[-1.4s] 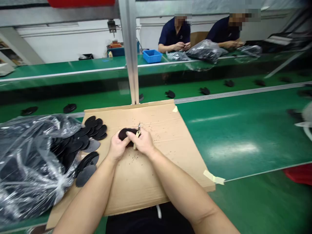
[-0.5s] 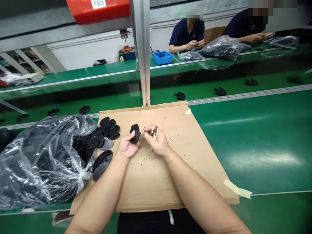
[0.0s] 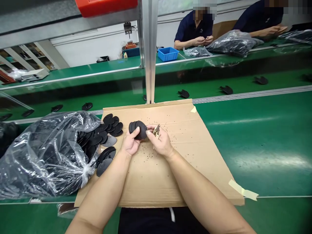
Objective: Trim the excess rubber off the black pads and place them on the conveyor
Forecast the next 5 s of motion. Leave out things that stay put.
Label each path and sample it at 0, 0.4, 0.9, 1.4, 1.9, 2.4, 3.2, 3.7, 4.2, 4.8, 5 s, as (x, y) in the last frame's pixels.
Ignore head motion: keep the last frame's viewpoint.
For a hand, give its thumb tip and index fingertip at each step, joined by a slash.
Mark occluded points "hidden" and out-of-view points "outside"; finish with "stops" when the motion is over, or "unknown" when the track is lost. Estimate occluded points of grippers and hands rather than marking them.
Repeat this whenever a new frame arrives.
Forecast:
small cutting pliers: (157, 131) (157, 129) (154, 136) (154, 137) (152, 141) (150, 142) (165, 127) stops
black rubber pad: (138, 129) (138, 130) (139, 132) (138, 132) (140, 134) (142, 135) (139, 130) (138, 130) (141, 130) (117, 95) (111, 101)
left hand: (140, 128)/(138, 124) (143, 130)/(139, 125) (140, 131)/(142, 130) (138, 130)/(143, 128) (141, 132)/(146, 129) (142, 134)/(147, 133) (136, 133)/(133, 125) (137, 131)/(133, 122) (134, 133)/(138, 124) (117, 100)/(118, 97) (123, 100)/(120, 96)
right hand: (147, 132)/(146, 128) (147, 129)/(148, 132) (145, 135)/(144, 133) (143, 138)/(142, 136) (144, 139)/(142, 140) (144, 139)/(143, 140) (158, 122)/(159, 122) (155, 124)/(161, 122) (158, 122)/(162, 121) stops

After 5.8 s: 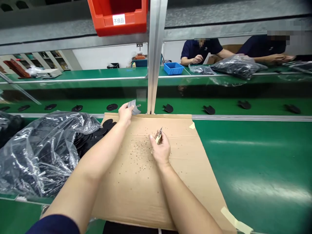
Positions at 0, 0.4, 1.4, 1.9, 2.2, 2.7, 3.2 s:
small cutting pliers: (159, 136) (142, 143) (138, 143) (138, 143) (139, 143) (142, 142) (135, 148)
black rubber pad: (134, 107) (121, 140) (120, 140) (120, 140) (120, 140) (119, 136) (121, 143)
left hand: (133, 106)/(133, 103) (124, 132)/(123, 130) (124, 134)/(124, 132) (125, 134)/(124, 134) (125, 134)/(124, 133) (125, 132)/(123, 132) (127, 134)/(129, 133)
right hand: (151, 136)/(157, 131) (139, 146)/(139, 136) (138, 146)/(138, 137) (141, 145)/(139, 138) (141, 145)/(139, 139) (140, 145)/(140, 138) (135, 152)/(134, 143)

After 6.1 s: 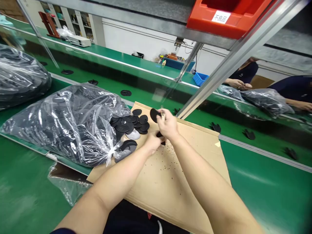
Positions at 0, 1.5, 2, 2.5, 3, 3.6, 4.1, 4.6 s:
small cutting pliers: (163, 116) (179, 145) (181, 143) (181, 143) (191, 149) (185, 146) (184, 146) (180, 152)
flat black oval piece: (156, 115) (168, 140) (168, 141) (168, 139) (169, 141) (167, 138) (165, 137) (168, 140)
right hand: (157, 118)/(155, 113) (171, 141)/(171, 139) (172, 140)/(172, 141) (175, 140)/(173, 140) (181, 150)/(178, 147) (174, 145)/(173, 142) (176, 146)/(173, 140) (175, 147)/(171, 144)

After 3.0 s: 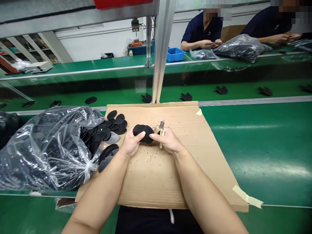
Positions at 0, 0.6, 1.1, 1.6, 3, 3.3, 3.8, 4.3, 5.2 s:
small cutting pliers: (161, 131) (159, 130) (156, 130) (154, 137) (168, 124) (151, 135) (146, 133) (147, 135) (144, 141)
black rubber pad: (144, 135) (142, 133) (141, 131) (143, 133) (116, 100) stops
black rubber pad: (147, 98) (147, 98) (147, 98) (147, 98) (144, 114) (138, 132) (131, 131) (131, 132) (133, 129)
flat black oval piece: (142, 131) (141, 129) (140, 128) (144, 130) (116, 100) stops
left hand: (146, 132)/(144, 127) (144, 130)/(144, 126) (143, 129)/(144, 125) (143, 130)/(145, 128) (141, 109)/(138, 103) (138, 124)/(135, 122) (132, 123)/(130, 123) stops
right hand: (151, 136)/(151, 134) (145, 134)/(147, 130) (146, 134)/(145, 128) (147, 135)/(143, 133) (159, 123)/(160, 120) (145, 135)/(144, 133) (144, 135)/(145, 129) (147, 137)/(145, 132) (140, 143)/(137, 132)

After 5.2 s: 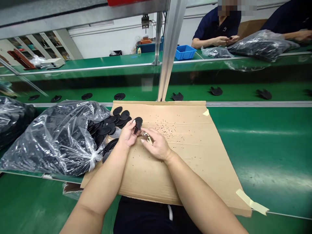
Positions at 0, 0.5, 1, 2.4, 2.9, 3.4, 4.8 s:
small cutting pliers: (147, 137) (148, 134) (147, 135) (148, 121) (111, 124) (147, 113) (159, 131)
black rubber pad: (137, 125) (136, 127) (138, 128) (141, 122) hidden hidden (146, 128)
flat black oval piece: hidden hidden hidden hidden hidden (145, 113) (147, 126)
left hand: (137, 121)/(136, 120) (139, 122)/(141, 121) (142, 123)/(143, 122) (142, 121)/(139, 120) unknown
right hand: (143, 139)/(141, 128) (146, 137)/(146, 130) (146, 137)/(146, 131) (139, 126)/(140, 123) (109, 128)/(114, 124) (134, 116)/(137, 114) (150, 130)/(150, 128)

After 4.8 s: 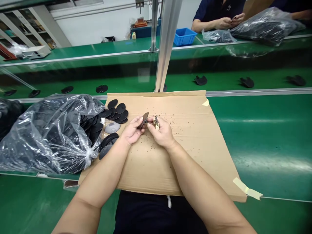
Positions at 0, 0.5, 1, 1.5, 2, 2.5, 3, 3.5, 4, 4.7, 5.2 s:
small cutting pliers: (156, 124) (152, 126) (164, 118) (166, 118) (162, 118) (157, 123) (153, 123) (152, 124) (152, 124) (154, 122) (150, 125)
black rubber pad: (144, 121) (143, 121) (132, 84) (129, 86) stops
black rubber pad: (164, 88) hidden hidden hidden (146, 123) (139, 121) (134, 118) (135, 118) (135, 119) (135, 115) (136, 118)
flat black oval piece: (145, 118) (144, 119) (132, 84) (129, 86) stops
left hand: (144, 118)/(144, 117) (144, 117)/(145, 119) (137, 86)/(133, 78) unknown
right hand: (148, 124)/(147, 121) (148, 125)/(145, 122) (159, 115)/(159, 113) (160, 115)/(160, 112) (153, 118)/(153, 116) (149, 122)/(150, 118) (151, 126)/(150, 118) (152, 126)/(149, 119) (153, 126)/(150, 120) (152, 125)/(149, 121) (149, 128)/(146, 123)

